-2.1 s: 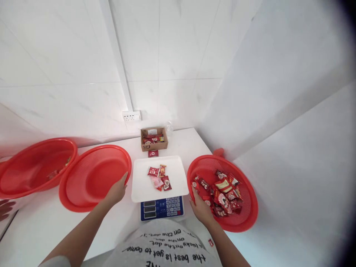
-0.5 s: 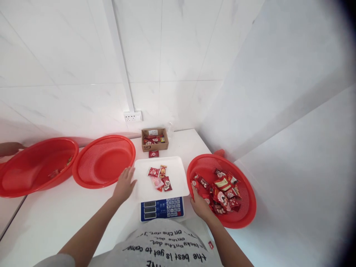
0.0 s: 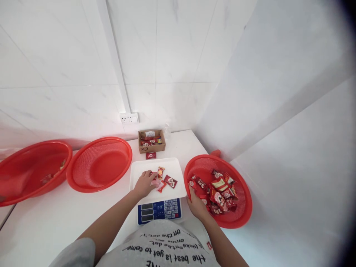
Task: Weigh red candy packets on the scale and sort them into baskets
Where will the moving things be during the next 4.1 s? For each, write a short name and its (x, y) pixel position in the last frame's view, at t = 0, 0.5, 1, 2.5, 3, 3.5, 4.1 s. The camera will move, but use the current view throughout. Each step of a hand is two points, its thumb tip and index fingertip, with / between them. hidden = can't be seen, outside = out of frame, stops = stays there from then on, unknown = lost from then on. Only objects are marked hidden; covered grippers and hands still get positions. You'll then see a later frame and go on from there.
red and white candy packet: (152, 175) (147, 176) (132, 174) (113, 172) stops
pink candy packet: (157, 183) (157, 183) (157, 183) (156, 181) (147, 174) (119, 167) hidden
left hand: (156, 185)/(158, 174) (151, 179)/(150, 170) (135, 171)/(136, 173) (153, 189)/(161, 177) (148, 175)/(148, 174) (123, 163)/(120, 165) (112, 162)/(112, 158)

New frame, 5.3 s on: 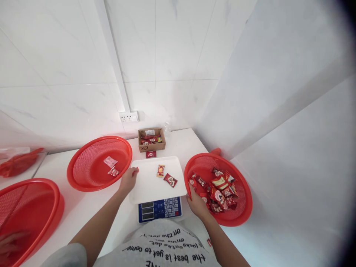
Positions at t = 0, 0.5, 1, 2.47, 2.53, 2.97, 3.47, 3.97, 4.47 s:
dark red candy packet with white logo: (171, 180) (171, 180) (172, 180) (105, 165) stops
small red candy packet: (136, 171) (108, 179) stops
left hand: (136, 172)/(139, 172) (138, 167)/(136, 161) (173, 184)/(173, 176) (124, 172)/(122, 169) (131, 173)/(127, 170) (158, 189)/(157, 187) (155, 191)/(155, 190) stops

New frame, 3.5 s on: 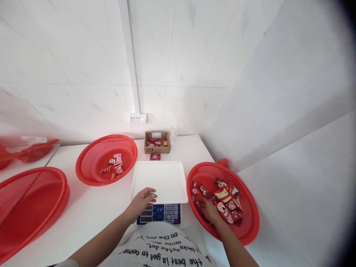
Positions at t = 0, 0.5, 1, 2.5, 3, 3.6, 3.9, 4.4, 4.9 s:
small red candy packet: hidden hidden hidden hidden (162, 189) (155, 185) stops
small red and gold candy packet: hidden hidden hidden hidden (168, 192) (163, 179) stops
flat red candy packet with round logo: hidden hidden hidden hidden (168, 202) (173, 184) stops
left hand: (156, 194)/(156, 193) (156, 195)/(157, 194) (157, 196)/(157, 194) (158, 199)/(158, 197) (166, 190)/(165, 187) (156, 184)/(156, 183) (157, 191)/(159, 187) (153, 202)/(157, 195) (152, 204)/(155, 196)

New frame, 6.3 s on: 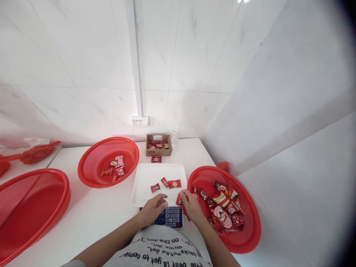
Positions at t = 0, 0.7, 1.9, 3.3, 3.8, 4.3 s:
dark brown candy packet: hidden (167, 202) (171, 189) stops
long red candy packet: (183, 205) (179, 220) (176, 209) (159, 189) stops
left hand: (167, 203)/(168, 199) (166, 198)/(163, 201) (163, 198)/(161, 195) (162, 197)/(161, 200) (158, 201)/(156, 197) (159, 204)/(158, 202)
right hand: (181, 192)/(179, 198) (167, 202)/(170, 208) (176, 189)/(172, 194) (200, 201)/(202, 193) (194, 203)/(190, 197) (196, 203)/(191, 200)

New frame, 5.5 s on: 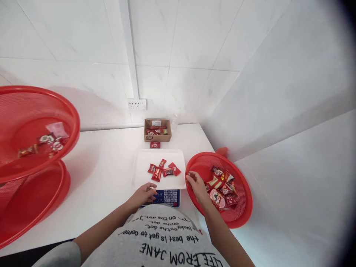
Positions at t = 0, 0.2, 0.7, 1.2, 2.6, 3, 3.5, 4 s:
red plastic basket: (27, 204) (27, 204) (96, 153) (105, 151) stops
dark brown candy packet: (168, 172) (168, 172) (168, 172) (168, 172) (125, 148) (125, 152) (124, 156) (124, 159)
left hand: (158, 190)/(157, 187) (150, 184)/(149, 179) (107, 176)/(104, 170) (154, 177)/(151, 164) (127, 147)/(127, 147) (120, 148)/(120, 148) (139, 152)/(138, 145) (171, 176)/(177, 173)
right hand: (187, 175)/(188, 173) (199, 172)/(194, 171) (183, 182)/(187, 173) stops

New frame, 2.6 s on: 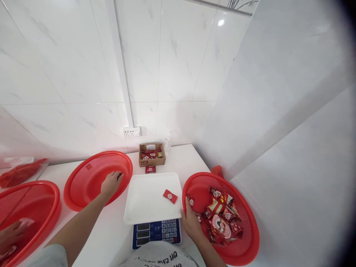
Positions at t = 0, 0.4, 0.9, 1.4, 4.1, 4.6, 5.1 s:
flat red candy packet with round logo: (170, 196) (170, 196) (170, 196) (171, 201) (95, 179) stops
dark brown candy packet: (120, 176) (119, 179) (119, 184) (118, 188) stops
red and yellow candy packet: hidden hidden hidden hidden (210, 215) (188, 192) (174, 192)
left hand: (121, 174)/(122, 174) (114, 176)/(115, 176) (133, 178)/(133, 171) (168, 203)/(174, 199) (138, 201)/(137, 193) (139, 204)/(139, 195) (140, 209)/(140, 200)
right hand: (183, 209)/(186, 198) (183, 209)/(186, 198) (183, 209)/(186, 198) (183, 209)/(186, 198) (209, 218)/(209, 209) (184, 195)/(187, 187) (173, 191)/(176, 188)

